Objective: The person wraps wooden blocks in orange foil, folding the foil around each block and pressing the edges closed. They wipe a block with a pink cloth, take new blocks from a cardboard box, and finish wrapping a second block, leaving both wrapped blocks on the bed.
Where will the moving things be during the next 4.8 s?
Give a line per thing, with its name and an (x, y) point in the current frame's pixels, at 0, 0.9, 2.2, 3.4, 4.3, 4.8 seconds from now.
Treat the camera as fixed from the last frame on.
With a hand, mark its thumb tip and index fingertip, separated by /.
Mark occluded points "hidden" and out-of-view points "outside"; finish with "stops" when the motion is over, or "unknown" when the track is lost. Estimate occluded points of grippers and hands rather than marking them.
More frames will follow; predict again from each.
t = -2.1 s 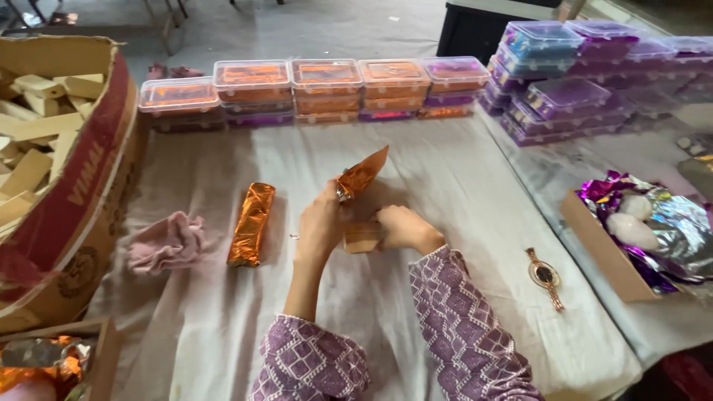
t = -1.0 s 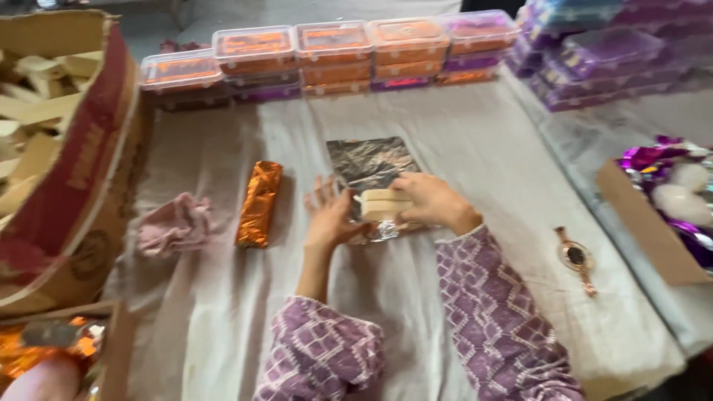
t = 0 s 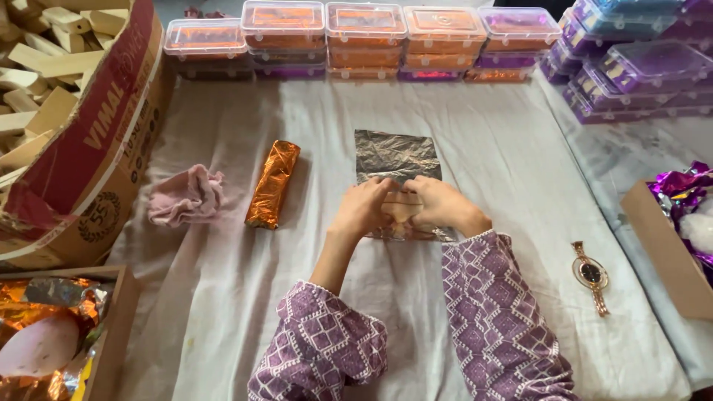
left hand: (392, 221)/(397, 186) (398, 225)/(397, 181) (387, 201)/(384, 199) (387, 208)/(393, 209) (398, 219)/(398, 201) (394, 221)/(394, 194)
right hand: (411, 222)/(405, 192) (414, 230)/(401, 190) (410, 198)/(408, 195) (411, 200)/(411, 202) (417, 218)/(411, 191) (418, 216)/(409, 190)

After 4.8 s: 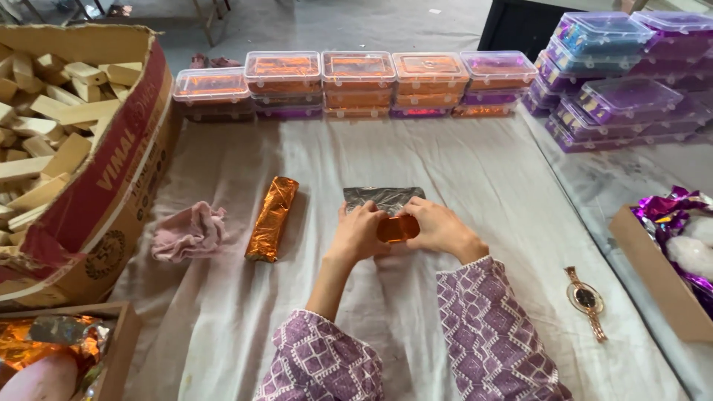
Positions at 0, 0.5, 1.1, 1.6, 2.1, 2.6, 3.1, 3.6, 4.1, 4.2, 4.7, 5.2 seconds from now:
orange and silver foil sheet: (391, 216) (392, 218) (384, 219) (388, 219) (386, 219) (389, 219) (393, 221) (393, 224) (390, 229) (391, 226) (398, 223) (394, 231)
left hand: (387, 246)/(387, 220) (384, 246)/(384, 220) (345, 218)/(352, 210) (367, 206)/(333, 187) (373, 209)/(369, 209) (383, 220)/(369, 204) (380, 219)/(372, 206) (380, 223)/(376, 215) (380, 223)/(372, 219) (378, 221)/(373, 215) (390, 234)/(386, 223) (375, 222)/(383, 220)
right hand: (409, 241)/(400, 217) (411, 240)/(401, 217) (412, 241)/(401, 216) (412, 241)/(401, 217) (410, 241)/(401, 217) (410, 241)/(402, 216) (413, 235)/(404, 190) (416, 235)/(404, 179) (414, 239)/(399, 196) (413, 238)/(399, 199) (412, 228)/(403, 212) (409, 223)/(404, 215)

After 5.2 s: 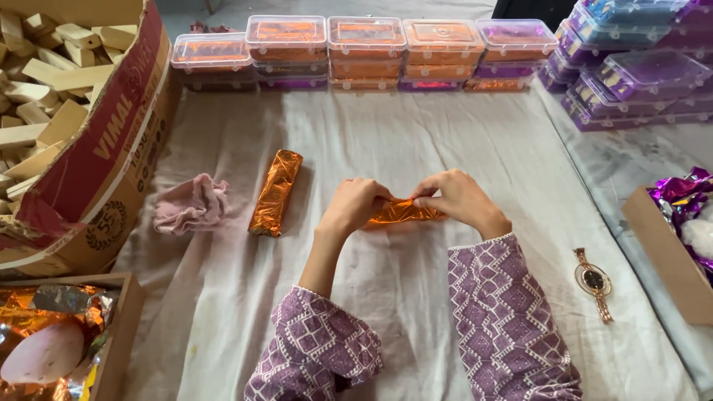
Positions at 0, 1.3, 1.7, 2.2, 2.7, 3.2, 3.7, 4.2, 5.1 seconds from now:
orange and silver foil sheet: (401, 211) (412, 206) (413, 207) (400, 204) (345, 175) (338, 171) (335, 172) (334, 170) (319, 185)
left hand: (382, 201)/(390, 198) (389, 202)/(389, 202) (388, 202)/(387, 208) (381, 203)/(378, 209) (333, 182)/(331, 189) (322, 180)/(321, 186) (317, 185)/(316, 186) (318, 185)/(315, 181) (198, 198)/(193, 191)
right hand: (417, 202)/(413, 194) (429, 183)/(435, 171) (443, 179)/(447, 159) (451, 163)/(456, 139) (445, 158)/(443, 147) (445, 158)/(442, 149) (441, 160)/(438, 152) (413, 176)/(410, 166) (363, 204)/(359, 197)

